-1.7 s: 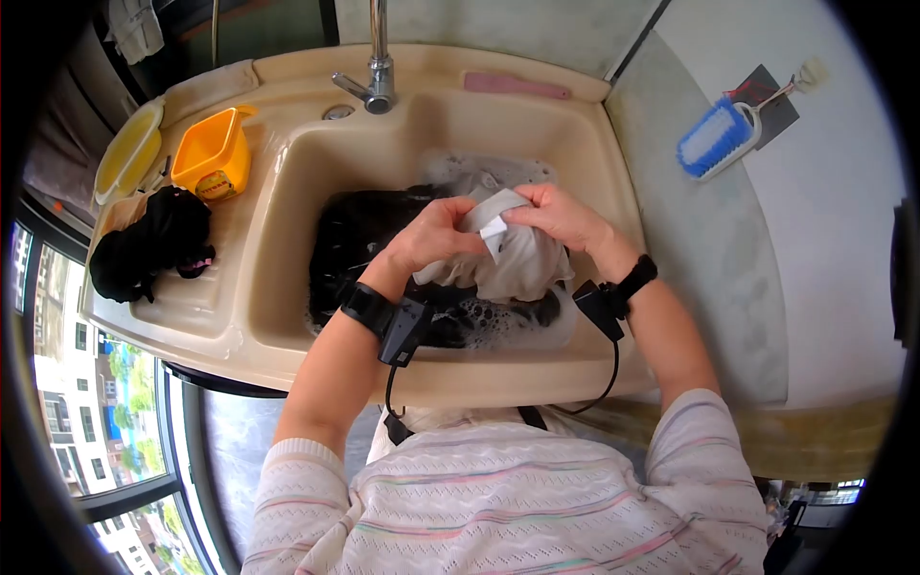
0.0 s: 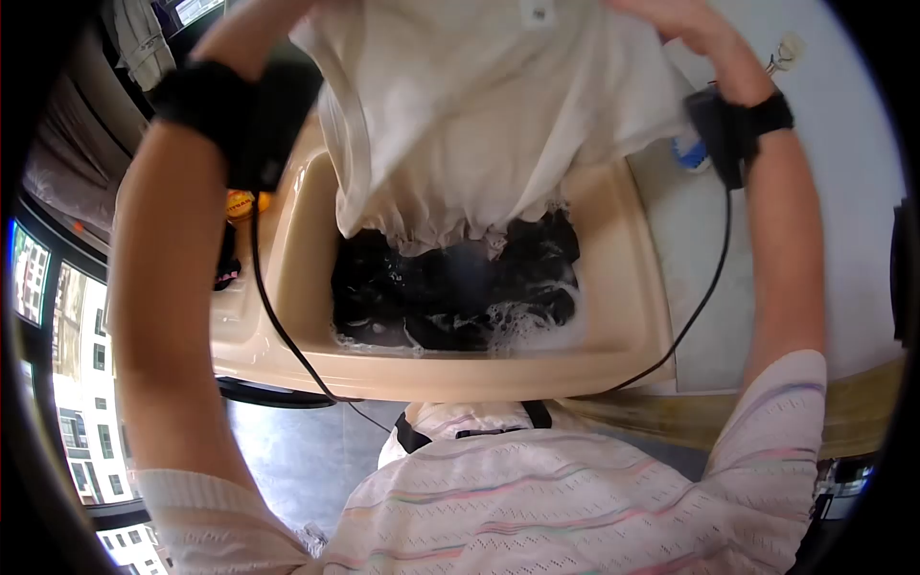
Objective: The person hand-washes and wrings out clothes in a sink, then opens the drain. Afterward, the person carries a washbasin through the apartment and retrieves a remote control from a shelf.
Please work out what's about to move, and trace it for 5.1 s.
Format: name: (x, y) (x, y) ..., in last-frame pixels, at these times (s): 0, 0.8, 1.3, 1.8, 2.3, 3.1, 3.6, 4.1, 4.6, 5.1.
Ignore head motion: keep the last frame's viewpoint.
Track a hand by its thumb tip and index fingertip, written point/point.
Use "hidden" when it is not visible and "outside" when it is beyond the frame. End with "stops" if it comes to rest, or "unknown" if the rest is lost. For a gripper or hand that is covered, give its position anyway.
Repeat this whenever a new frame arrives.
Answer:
light grey shirt: (467, 108) (465, 242) (486, 101) (465, 234) (500, 41) (457, 253) (468, 244) (458, 262) (430, 221) (453, 237)
left hand: outside (441, 268)/(440, 264) outside (438, 220)/(435, 200) (502, 185)/(494, 154) (431, 268)/(423, 241) (457, 225)/(453, 226) (455, 287)/(454, 257) (422, 201)/(439, 203) (450, 271)/(443, 247)
right hand: (605, 8)/(600, 2) (502, 262)/(501, 262) (595, 3)/outside (497, 231)/(495, 217) outside (499, 254)/(495, 232) (499, 235)/(494, 201) (505, 268)/(493, 256) (446, 215)/(441, 192) (506, 257)/(498, 246)

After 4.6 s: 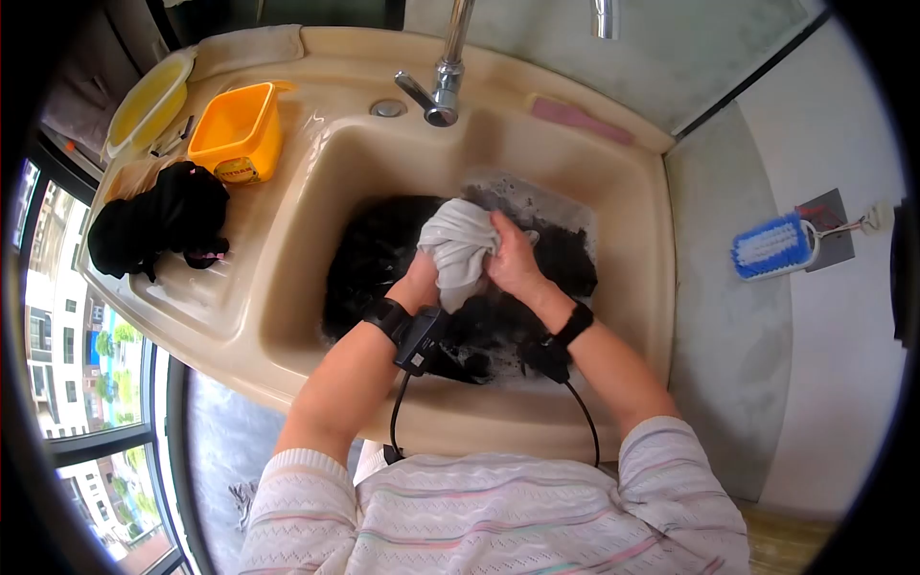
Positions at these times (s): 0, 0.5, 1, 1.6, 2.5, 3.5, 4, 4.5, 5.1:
light grey shirt: (460, 247) (472, 252) (465, 255) (539, 214) (472, 234) (418, 250) (425, 242) (419, 246) (409, 232)
left hand: (458, 224)/(476, 227) (462, 294)/(459, 262) (440, 226)/(437, 223) (478, 291)/(479, 262) (410, 216)/(415, 210) (377, 231)/(380, 222) (365, 218)/(374, 198) (360, 210)/(371, 182) (352, 218)/(366, 199)
right hand: (479, 243)/(481, 217) (521, 286)/(515, 270) (495, 242)/(493, 223) (609, 162)/(599, 109) (553, 210)/(547, 188) (200, 116)/(211, 111) (444, 236)/(442, 231) (445, 274)/(437, 260) (477, 265)/(476, 248)

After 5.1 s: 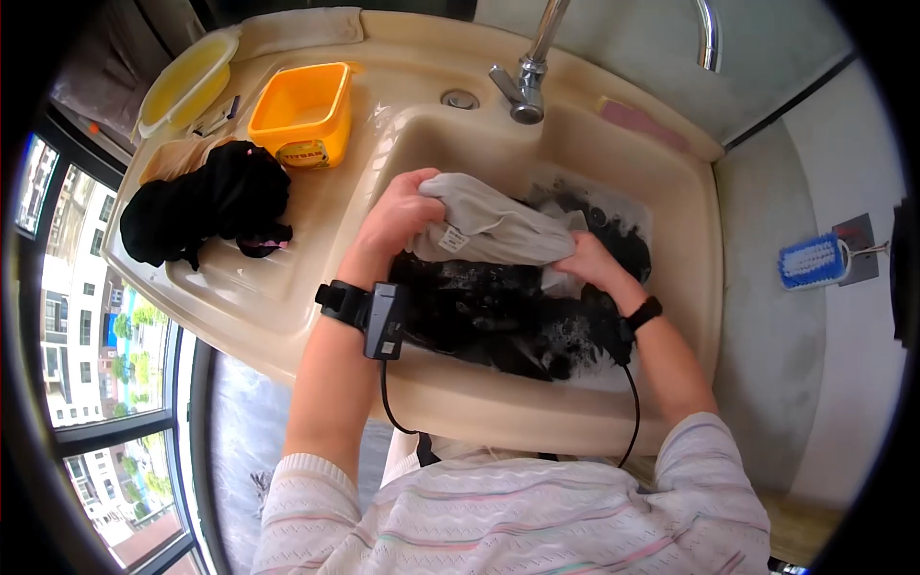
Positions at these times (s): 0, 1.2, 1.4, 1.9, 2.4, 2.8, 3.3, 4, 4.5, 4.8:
light grey shirt: (492, 227) (543, 283) (558, 271) (571, 295) (542, 249) (566, 279) (544, 285) (597, 265) (556, 273) (548, 286)
left hand: (442, 210)/(456, 191) (534, 236)/(545, 233) (524, 253)/(532, 242) (582, 278)/(578, 247) (514, 228)/(523, 186) (535, 216)/(544, 222) (547, 228)/(556, 234) (571, 277)/(551, 264) (536, 205)/(550, 212) (547, 226)/(555, 231)
right hand: (552, 262)/(548, 245) (549, 222)/(553, 223) (535, 247)/(535, 245) (575, 231)/(573, 236) (578, 271)/(566, 252) (510, 273)/(525, 253) (563, 229)/(569, 231) (658, 250)/(644, 224) (569, 259)/(567, 217) (556, 218)/(566, 216)

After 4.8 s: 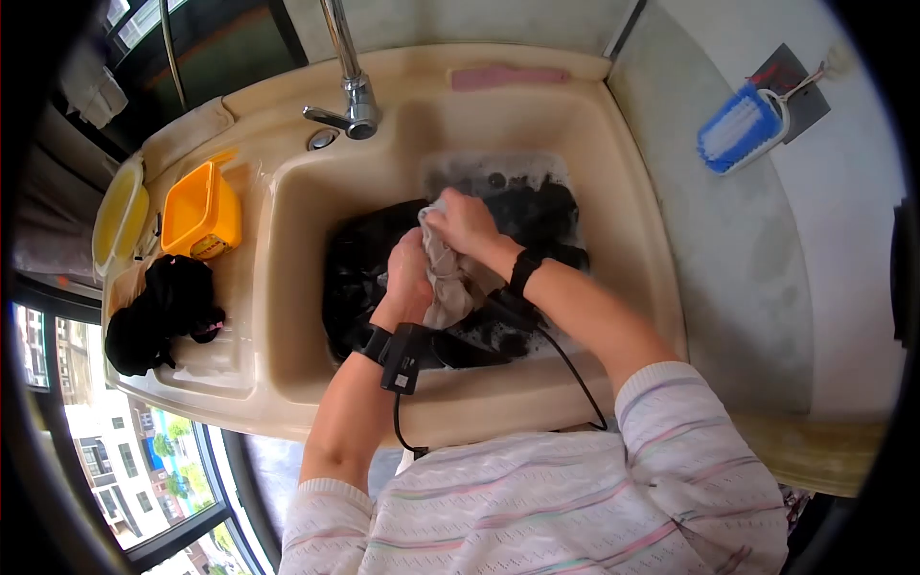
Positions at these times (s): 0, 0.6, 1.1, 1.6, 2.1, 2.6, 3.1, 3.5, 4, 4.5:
light grey shirt: (448, 276) (485, 239) (478, 265) (490, 244) (470, 254) (448, 264) (456, 255) (451, 258) (469, 244) (457, 239)
left hand: (421, 221)/(433, 222) (445, 261)/(440, 229) (442, 225)/(444, 228) (391, 263)/(399, 246) (384, 301)/(388, 287) (399, 294)/(394, 280) (356, 278)/(363, 264) (354, 273)/(360, 260) (357, 276)/(357, 265) (361, 242)/(351, 249)
right hand: (431, 210)/(444, 202) (495, 211)/(500, 180) (465, 230)/(467, 223) (538, 201)/(538, 187) (527, 214)/(529, 213) (473, 225)/(488, 213) (546, 244)/(546, 240) (513, 230)/(517, 218) (546, 183)/(548, 184) (578, 160)/(585, 154)

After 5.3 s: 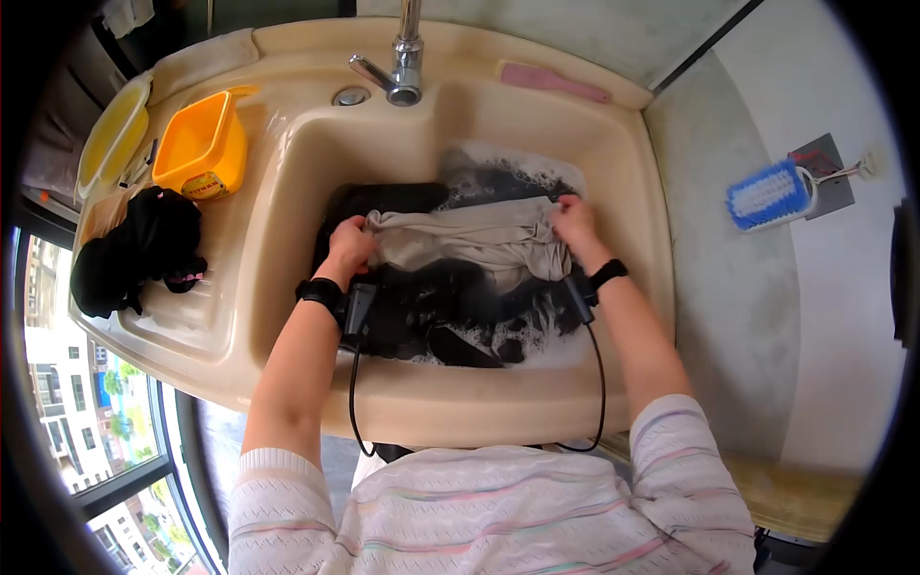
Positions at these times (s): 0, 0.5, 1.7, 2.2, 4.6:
light grey shirt: (471, 241) (466, 247) (388, 157) (418, 297) (427, 178)
left hand: (375, 234)/(373, 222) (384, 253)/(382, 249) (98, 187)/(103, 178) (281, 360)/(272, 322) (272, 40)/(294, 19)
right hand: (552, 207)/(559, 194) (520, 241)/(521, 229) (757, 24)/(741, 14) (533, 325)/(534, 298) (519, 238)/(507, 215)

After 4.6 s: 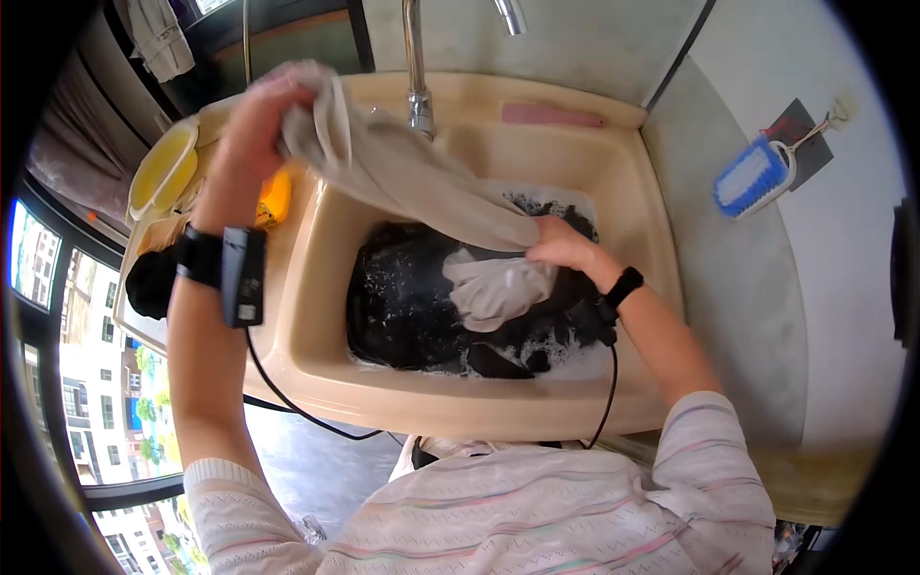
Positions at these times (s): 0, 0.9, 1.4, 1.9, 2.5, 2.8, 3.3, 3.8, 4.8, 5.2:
light grey shirt: (438, 201) (494, 265) (489, 212) (477, 245) (476, 247) (480, 269) (481, 278) (482, 243) (509, 283) (517, 285)
left hand: (312, 98)/(326, 82) (451, 302)/(447, 282) (440, 262)/(437, 243) (437, 275)/(436, 257) (440, 278)/(439, 260) (438, 273)/(440, 261) (421, 219)/(471, 219) (440, 218)/(470, 210) (502, 316)/(491, 302) (501, 309)/(497, 274)
right hand: (527, 252)/(517, 235) (528, 253)/(526, 246) (515, 189)/(499, 163) (503, 233)/(490, 223) (506, 239)/(486, 226) (500, 268)/(492, 263) (487, 279)/(459, 267) (504, 248)/(497, 201) (492, 251)/(494, 251) (507, 251)/(508, 243)

